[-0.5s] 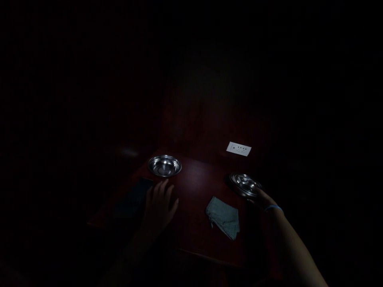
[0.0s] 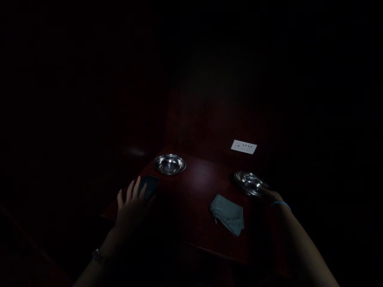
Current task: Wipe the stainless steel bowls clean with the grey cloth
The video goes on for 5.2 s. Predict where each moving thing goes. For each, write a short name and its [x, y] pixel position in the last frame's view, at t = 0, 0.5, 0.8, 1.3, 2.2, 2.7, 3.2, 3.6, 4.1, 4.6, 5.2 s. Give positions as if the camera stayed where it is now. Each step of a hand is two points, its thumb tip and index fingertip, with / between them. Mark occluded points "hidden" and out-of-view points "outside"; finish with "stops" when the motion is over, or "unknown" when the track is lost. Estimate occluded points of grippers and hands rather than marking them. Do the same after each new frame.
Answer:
large stainless steel bowl: [170, 164] [170, 164] [170, 164] [185, 180] [199, 188] [207, 193] [210, 200] [209, 200] [210, 199] [212, 205] [211, 202]
grey cloth: [227, 214] [227, 214] [227, 214] [230, 217] [236, 219] [253, 214] [210, 202] [219, 195] [208, 219] [219, 201] [206, 225]
left hand: [153, 194]/[151, 184] [173, 180]/[174, 169] [171, 178]/[174, 173] [190, 195]/[192, 192] unknown
right hand: [258, 187]/[259, 187] [268, 187]/[270, 190] [228, 216]/[228, 200] [218, 225]/[219, 210] [233, 222]/[229, 213] [256, 223]/[257, 215] [213, 216]/[199, 203] [222, 207]/[215, 194] [195, 229]/[197, 211] [206, 201]/[214, 190] [199, 233]/[200, 221]

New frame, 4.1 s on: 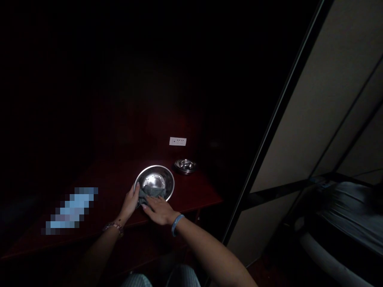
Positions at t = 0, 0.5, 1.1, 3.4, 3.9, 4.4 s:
large stainless steel bowl: [154, 184] [156, 188] [154, 186] [146, 188] stops
grey cloth: [151, 195] [159, 181] [151, 200] [142, 191] [140, 188] [154, 178]
left hand: [139, 182]/[143, 181] [140, 181]/[145, 182] [138, 181]/[142, 180] [127, 180]/[131, 186] [126, 183]/[130, 186] [128, 179]/[132, 188]
right hand: [141, 207]/[143, 197] [150, 185]/[156, 176] [147, 210]/[147, 203] [136, 212]/[134, 196] [124, 195]/[123, 181] [143, 172]/[145, 168]

